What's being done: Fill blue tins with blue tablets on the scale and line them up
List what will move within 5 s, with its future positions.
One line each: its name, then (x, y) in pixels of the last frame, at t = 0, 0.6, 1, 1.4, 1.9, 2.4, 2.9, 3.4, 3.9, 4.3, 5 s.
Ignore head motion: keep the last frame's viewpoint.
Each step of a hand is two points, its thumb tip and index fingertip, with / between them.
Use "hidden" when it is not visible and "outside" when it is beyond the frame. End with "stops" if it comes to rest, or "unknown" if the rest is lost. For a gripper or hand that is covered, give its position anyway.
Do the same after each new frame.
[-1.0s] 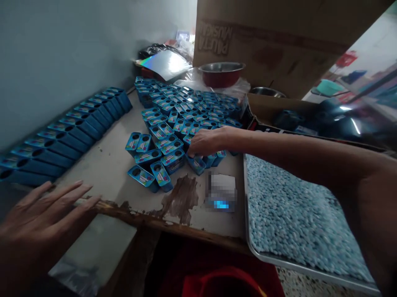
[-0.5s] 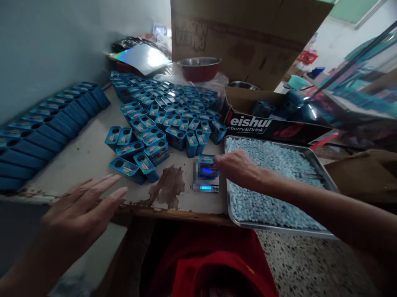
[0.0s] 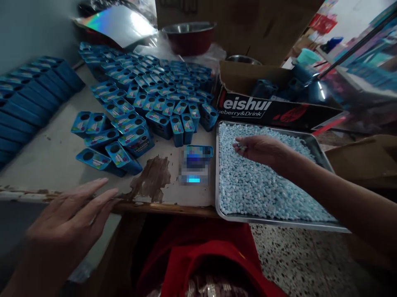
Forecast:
blue tin: (199, 156) (199, 156) (199, 156) (199, 156) (219, 144) (228, 151) (226, 150) (196, 154) stops
handful of blue tablets: (239, 147) (229, 137) (218, 137) (217, 137) (227, 152) (235, 164) (229, 164) (251, 148) (226, 143) (219, 141) hidden
left hand: (112, 207)/(119, 190) (165, 173)/(171, 160) (178, 167)/(177, 149) (178, 165)/(178, 148) (226, 154)/(235, 152) (226, 151)/(230, 144) (223, 155)/(233, 151) (200, 161)/(192, 145) (171, 157)/(163, 143) (167, 158)/(160, 145) (189, 161)/(182, 144)
right hand: (234, 143)/(237, 139) (220, 142)/(224, 142) (209, 147)/(209, 147) (209, 144)/(209, 147) (244, 142)/(235, 146) (239, 153)/(236, 154) (234, 151)/(232, 151) (246, 145)/(247, 140) (220, 144)/(224, 147) (214, 137)/(211, 138) (226, 148)/(223, 148)

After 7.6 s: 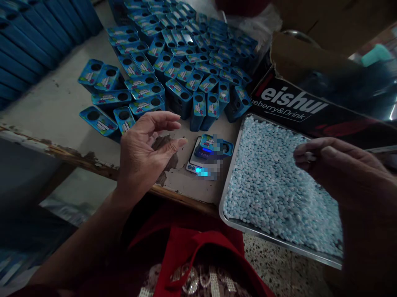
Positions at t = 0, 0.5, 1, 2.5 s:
blue tin: (214, 148) (219, 148) (278, 154) (217, 148)
left hand: (186, 141)/(180, 120) (213, 153)/(217, 140) (266, 168)/(284, 172) (164, 142)/(148, 113)
right hand: (317, 147)/(307, 146) (309, 136)/(281, 138) (261, 150)/(247, 146) (249, 139)/(248, 145)

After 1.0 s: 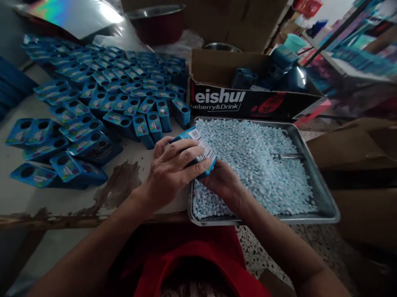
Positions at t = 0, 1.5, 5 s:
blue tin: (197, 149) (153, 161) hidden
left hand: (199, 163)/(214, 162) (99, 174)/(71, 154) unknown
right hand: (205, 148)/(197, 148) (169, 146)/(177, 150) (215, 157)/(215, 146)

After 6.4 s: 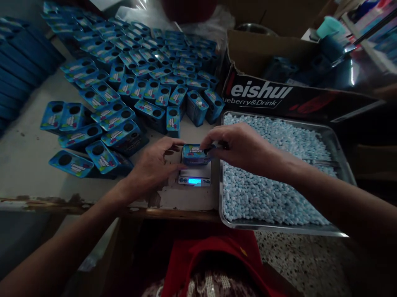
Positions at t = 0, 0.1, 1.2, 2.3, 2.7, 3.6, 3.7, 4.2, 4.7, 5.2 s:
left hand: (189, 163)/(186, 144) (188, 162)/(186, 143) (182, 165)/(176, 146) (168, 162)/(168, 146) (180, 161)/(182, 138) (178, 164)/(178, 139) (177, 166)/(176, 143) (177, 172)/(174, 146) (169, 168)/(170, 147) (170, 168)/(170, 147)
right hand: (210, 151)/(202, 153) (213, 150)/(202, 154) (248, 173)/(248, 174) (226, 144)/(221, 142) (247, 163)/(245, 162) (230, 149)/(228, 151) (235, 171)/(232, 167) (248, 174)/(242, 171) (223, 149)/(210, 149) (244, 172)/(239, 174)

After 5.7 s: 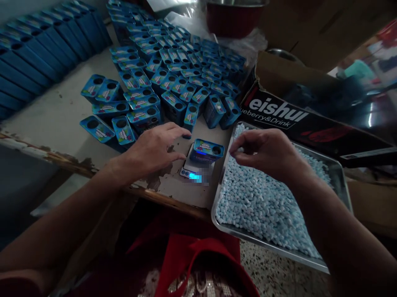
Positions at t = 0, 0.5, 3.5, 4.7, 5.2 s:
blue tin: (190, 118) (190, 118) (194, 124) (203, 158) (203, 158)
left hand: (183, 152)/(190, 137) (190, 154)/(197, 136) outside (111, 208)/(126, 206) (144, 196)/(155, 197)
right hand: (236, 156)/(232, 155) (221, 145)/(217, 141) (206, 121)/(206, 126) (260, 168)/(252, 163) (249, 175)/(241, 168)

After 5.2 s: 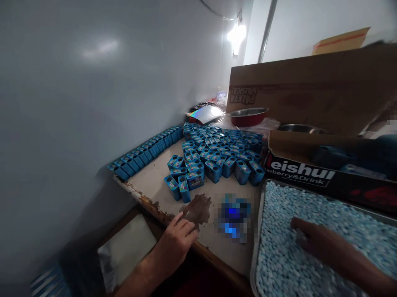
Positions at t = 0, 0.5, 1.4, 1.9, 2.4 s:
left hand: (190, 233)/(196, 237) (194, 220)/(202, 219) (223, 208)/(221, 192) (216, 204)/(217, 192) (220, 197)/(220, 194)

